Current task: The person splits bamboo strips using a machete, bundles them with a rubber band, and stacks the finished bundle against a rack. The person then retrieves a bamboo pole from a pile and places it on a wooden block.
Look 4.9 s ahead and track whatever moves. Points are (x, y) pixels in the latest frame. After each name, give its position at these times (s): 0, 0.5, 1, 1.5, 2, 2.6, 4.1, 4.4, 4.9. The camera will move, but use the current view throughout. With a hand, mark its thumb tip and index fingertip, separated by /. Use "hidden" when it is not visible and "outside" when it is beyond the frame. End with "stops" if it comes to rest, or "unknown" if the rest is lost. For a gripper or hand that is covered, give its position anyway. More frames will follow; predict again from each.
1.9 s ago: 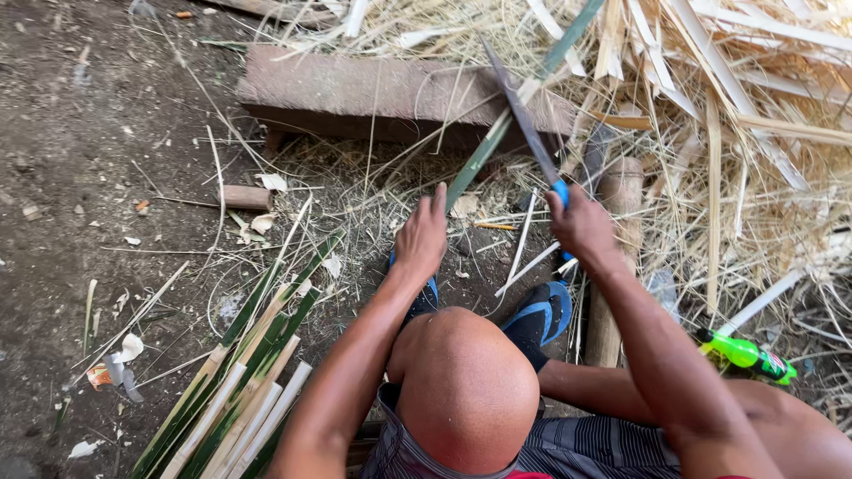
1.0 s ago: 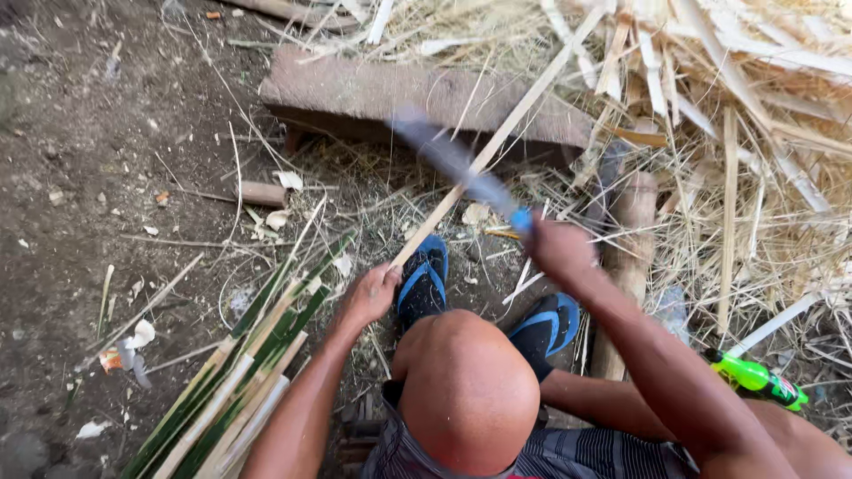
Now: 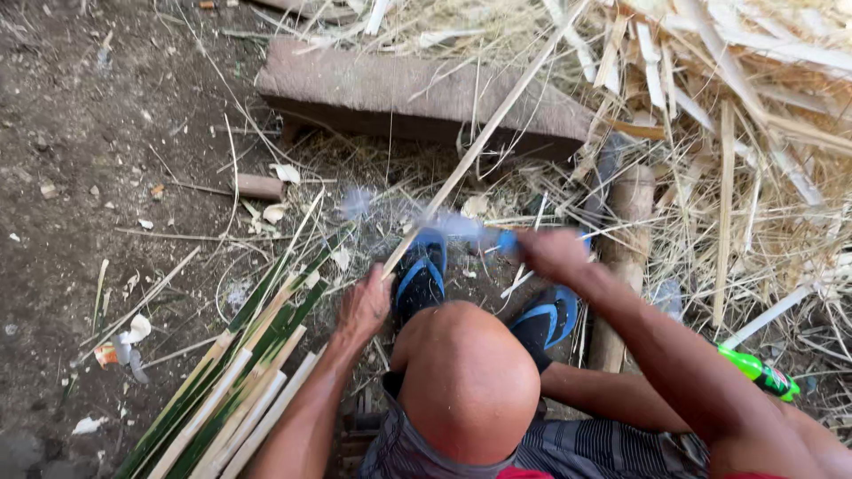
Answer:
machete with blue handle: (453, 226) (446, 198) (502, 142) (474, 186) (455, 191) (541, 140) (607, 115) (469, 184) (619, 112)
long green and pale bamboo strip: (426, 216) (424, 218) (403, 232) (416, 224) (406, 242) (389, 255) (388, 266) (402, 244) (359, 298)
left hand: (387, 282)/(379, 281) (400, 258)/(397, 269) (374, 284)/(360, 271) (398, 251)/(400, 254) (386, 280)/(377, 279) (369, 287)/(369, 293) (391, 265)/(386, 259) (410, 227)/(414, 247) (379, 279)/(383, 296)
right hand: (527, 246)/(525, 239) (495, 244)/(511, 231) (539, 194)/(561, 193) (537, 228)/(551, 219) (521, 240)/(535, 236) (559, 183)/(580, 187) (608, 167)/(622, 180) (516, 229)/(537, 228) (595, 173)/(602, 190)

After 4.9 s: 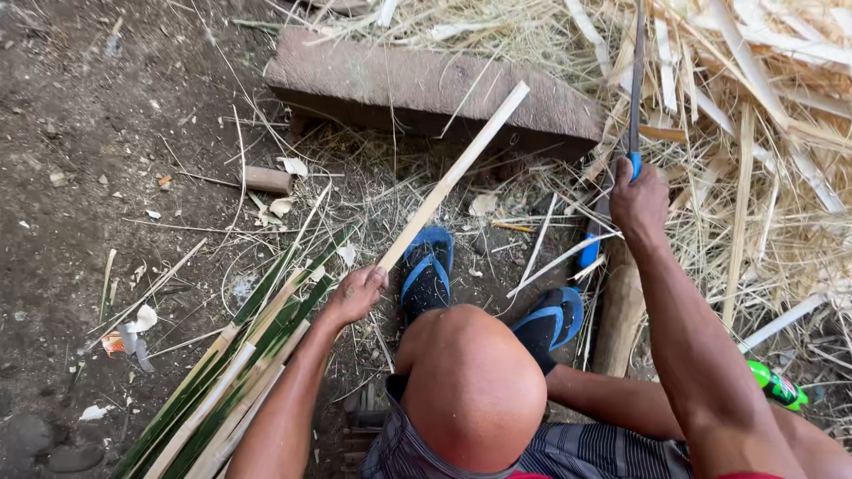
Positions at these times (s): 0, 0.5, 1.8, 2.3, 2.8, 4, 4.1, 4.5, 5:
machete with blue handle: (635, 106) (582, 117) (453, 211) (441, 216) (586, 134) (433, 163) (423, 162) (407, 156) (412, 171)
long green and pale bamboo strip: (362, 290) (379, 274) (375, 280) (364, 269) (359, 290) hidden hidden hidden hidden
left hand: (382, 271)/(386, 289) (394, 264)/(389, 268) (394, 261)/(387, 263) (380, 257)/(382, 267) (384, 261)/(382, 263) (232, 271)/(216, 230) (240, 257)/(197, 214) (275, 284)/(249, 229) (241, 190)/(244, 194)
right hand: (607, 169)/(613, 187) (582, 173)/(603, 179) (527, 259)/(532, 244) (509, 248)/(517, 247) (584, 184)/(604, 190) (463, 219)/(476, 237) (457, 219)/(471, 236) (434, 213)/(449, 231) (441, 229)/(455, 248)

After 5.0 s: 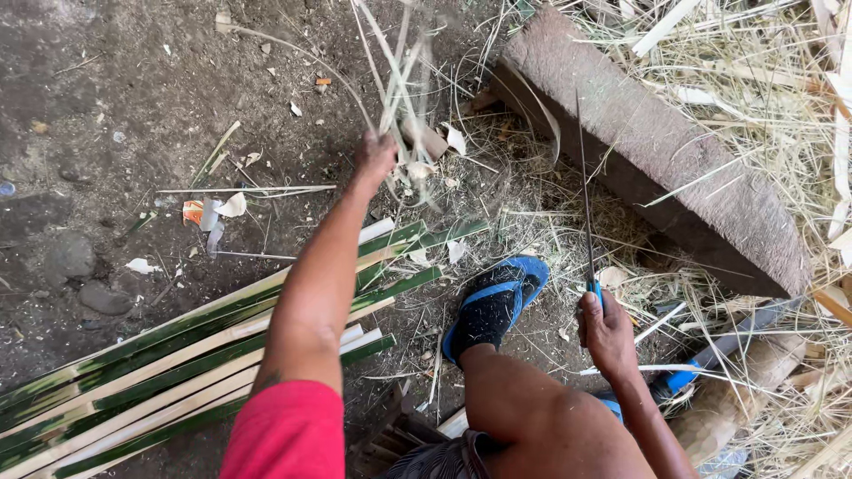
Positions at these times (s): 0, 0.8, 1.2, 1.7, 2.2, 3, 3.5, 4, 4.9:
machete with blue handle: (587, 220) (618, 241) (607, 244) (558, 211) (795, 274) (737, 275) (679, 195) (682, 194) (725, 274)
short brown wooden cylinder: (425, 138) (474, 119) stops
bunch of thin bamboo slivers: (393, 87) (514, 122) (473, 124) (403, 111) hidden hidden hidden hidden hidden
handful of stringy bamboo shavings: hidden hidden hidden hidden hidden (658, 201) (616, 253) (549, 253) outside
left hand: (389, 133)/(385, 136) (548, 178)/(513, 154) (509, 196)/(518, 218) (421, 164)/(428, 167) (734, 113)/(750, 89) (621, 226)/(617, 229) (594, 248)/(588, 257) (524, 253)/(548, 251) (848, 189)/outside
right hand: (589, 295)/(583, 314) (606, 316)/(594, 333) (595, 317)/(590, 328) (559, 286)/(564, 295) (684, 328)/(677, 321) (725, 305)/(719, 301) (722, 303)/(733, 280) (708, 277)/(710, 282) (694, 349)/(675, 366)

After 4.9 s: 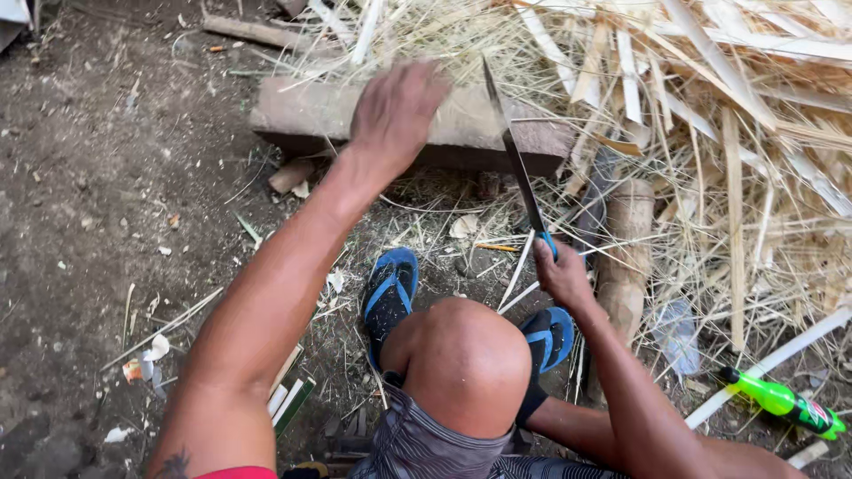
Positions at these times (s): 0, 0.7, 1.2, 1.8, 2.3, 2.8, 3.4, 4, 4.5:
machete with blue handle: (519, 170) (547, 212) (533, 207) (625, 198) (800, 241) outside outside (680, 447) (669, 445)
few curled bamboo shavings: hidden (370, 147) (378, 201) hidden hidden hidden hidden hidden hidden
left hand: (435, 79)/(454, 64) (432, 199)/(413, 159) (431, 220)/(427, 220) (617, 127)/(615, 88) (682, 229)/(709, 217) (710, 283)/(731, 270) outside outside outside
right hand: (536, 243)/(541, 265) (537, 276)/(545, 279) (531, 278)/(538, 278) (595, 272)/(604, 265) (754, 311)/(755, 304) outside outside (628, 455)/(644, 470) (613, 454)/(624, 468)

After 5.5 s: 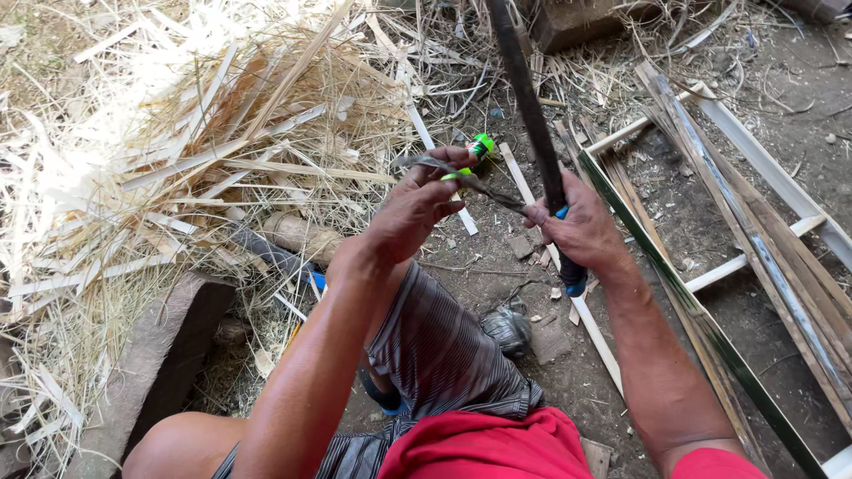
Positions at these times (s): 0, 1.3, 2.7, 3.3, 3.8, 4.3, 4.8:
machete with blue handle: (535, 126) (592, 190) (577, 197) (563, 202) (519, 189) hidden hidden
dark rubber band strip: (477, 184) (419, 192) (531, 264) (529, 243) (357, 155) (109, 280) outside
left hand: (454, 180)/(462, 165) (284, 162)/(293, 155) (522, 258)/(524, 251) (520, 245)/(523, 241) (345, 150)/(352, 130) (70, 276)/(82, 262) outside
right hand: (523, 212)/(537, 193) (564, 227)/(547, 237) (554, 259)/(538, 260) (555, 256)/(530, 278) (510, 241)/(504, 242) (406, 254)/(412, 252) outside

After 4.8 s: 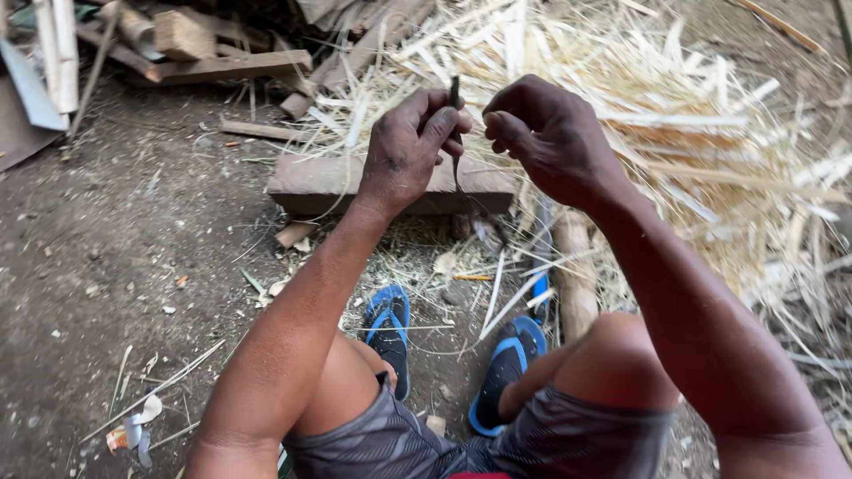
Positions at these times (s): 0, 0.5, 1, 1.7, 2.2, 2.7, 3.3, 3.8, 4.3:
dark rubber band strip: (457, 146) (412, 133) (424, 141) (429, 150) (431, 162) (439, 162) (452, 165) (463, 172) (445, 217)
left hand: (455, 114)/(461, 115) (417, 146)/(403, 141) (424, 155)/(416, 147) (427, 156)/(418, 152) (421, 150)/(416, 149) (431, 166)/(425, 156) (423, 153)/(418, 145) (225, 132)/(224, 131) (458, 229)/(477, 199)
right hand: (494, 121)/(495, 121) (420, 146)/(425, 137) (437, 142)/(437, 144) (438, 151)/(444, 150) (449, 148)/(454, 140) (445, 159)/(446, 155) (455, 138)/(453, 142) (476, 174)/(480, 164) (460, 176)/(450, 178)

